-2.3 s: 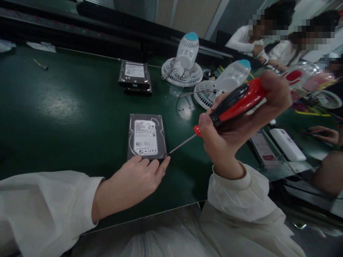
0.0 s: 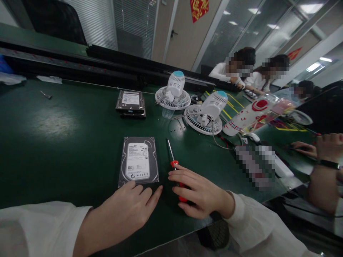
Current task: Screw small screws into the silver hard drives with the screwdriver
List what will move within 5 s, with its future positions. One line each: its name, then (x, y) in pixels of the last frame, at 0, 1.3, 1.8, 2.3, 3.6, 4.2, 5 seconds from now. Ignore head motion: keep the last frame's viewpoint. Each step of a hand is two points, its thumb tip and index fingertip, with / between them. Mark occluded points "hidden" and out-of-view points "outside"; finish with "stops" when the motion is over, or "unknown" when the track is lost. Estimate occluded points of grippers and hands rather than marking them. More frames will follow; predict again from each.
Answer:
right hand: (180, 205)/(173, 193) (203, 150)/(208, 146) (203, 147)/(207, 143) (188, 149)/(188, 147) (191, 154)/(191, 152) (184, 150)/(186, 145) (181, 130)/(184, 125)

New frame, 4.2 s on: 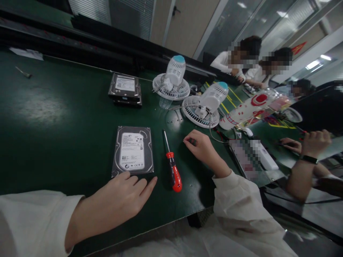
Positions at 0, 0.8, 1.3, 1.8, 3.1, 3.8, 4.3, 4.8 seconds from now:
left hand: (138, 192)/(155, 181) (140, 189)/(156, 180) (146, 172)/(148, 166) (149, 171)/(150, 166) (165, 131)/(163, 135) (143, 189)/(152, 181) (143, 186)/(153, 175) (144, 187)/(153, 174)
right hand: (181, 141)/(182, 137) (178, 122)/(181, 116) (178, 122)/(181, 116) (174, 131)/(174, 129) (171, 173)/(170, 171) (158, 169)/(158, 169) (152, 170)/(154, 171) (151, 169)/(157, 169)

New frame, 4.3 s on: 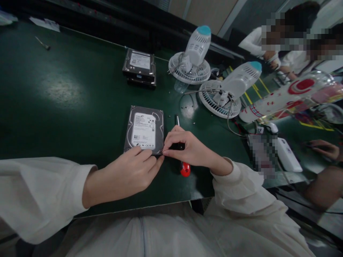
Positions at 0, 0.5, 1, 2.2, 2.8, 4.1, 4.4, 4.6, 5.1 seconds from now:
red and black screwdriver: (182, 146) (182, 146) (182, 146) (278, 93) (219, 118) (209, 117) (204, 116) (203, 113) (198, 112)
left hand: (153, 167)/(162, 158) (154, 168)/(163, 158) (153, 168)/(164, 157) (151, 178)/(167, 164) (157, 177)/(165, 156) stops
right hand: (162, 153)/(164, 154) (162, 152)/(167, 153) (178, 146)/(169, 147) unknown

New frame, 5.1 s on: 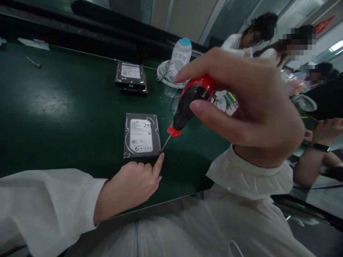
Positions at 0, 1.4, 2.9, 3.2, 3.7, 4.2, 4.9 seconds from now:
red and black screwdriver: (185, 113) (190, 114) (192, 115) (192, 118) (195, 117) stops
right hand: (188, 109)/(178, 89) (194, 114)/(186, 96) (192, 117)/(191, 101) (196, 121)/(189, 104) (197, 117)/(194, 102) (198, 123)/(189, 104) (196, 121)/(185, 101)

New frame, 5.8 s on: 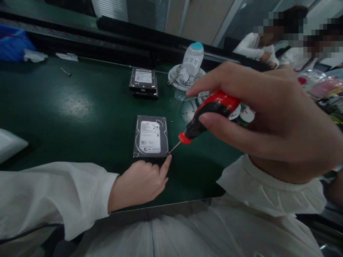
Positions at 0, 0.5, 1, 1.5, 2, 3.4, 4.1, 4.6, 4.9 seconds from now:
right hand: (204, 118)/(190, 98) (200, 124)/(199, 103) (206, 125)/(195, 106) (202, 121)/(194, 99) (201, 124)/(197, 103) (207, 128)/(197, 108) (206, 124)/(197, 104) (202, 123)/(197, 99) (207, 124)/(204, 109)

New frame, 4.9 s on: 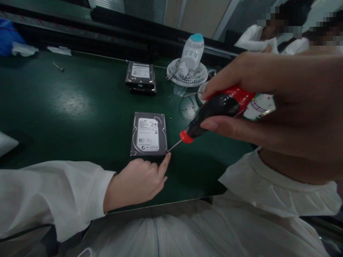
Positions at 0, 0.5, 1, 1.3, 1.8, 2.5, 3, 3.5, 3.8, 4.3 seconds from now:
red and black screwdriver: (204, 118) (201, 117) (197, 114) (202, 118) (202, 120) (204, 120) (199, 116) (206, 120) (200, 118) (205, 120)
right hand: (208, 119)/(204, 102) (216, 121)/(197, 101) (213, 112)/(193, 99) (205, 116)/(199, 101) (200, 123)/(203, 105) (209, 124)/(205, 102) (215, 122)/(194, 100) (212, 124)/(203, 103) (218, 123)/(198, 102) (217, 125)/(205, 107)

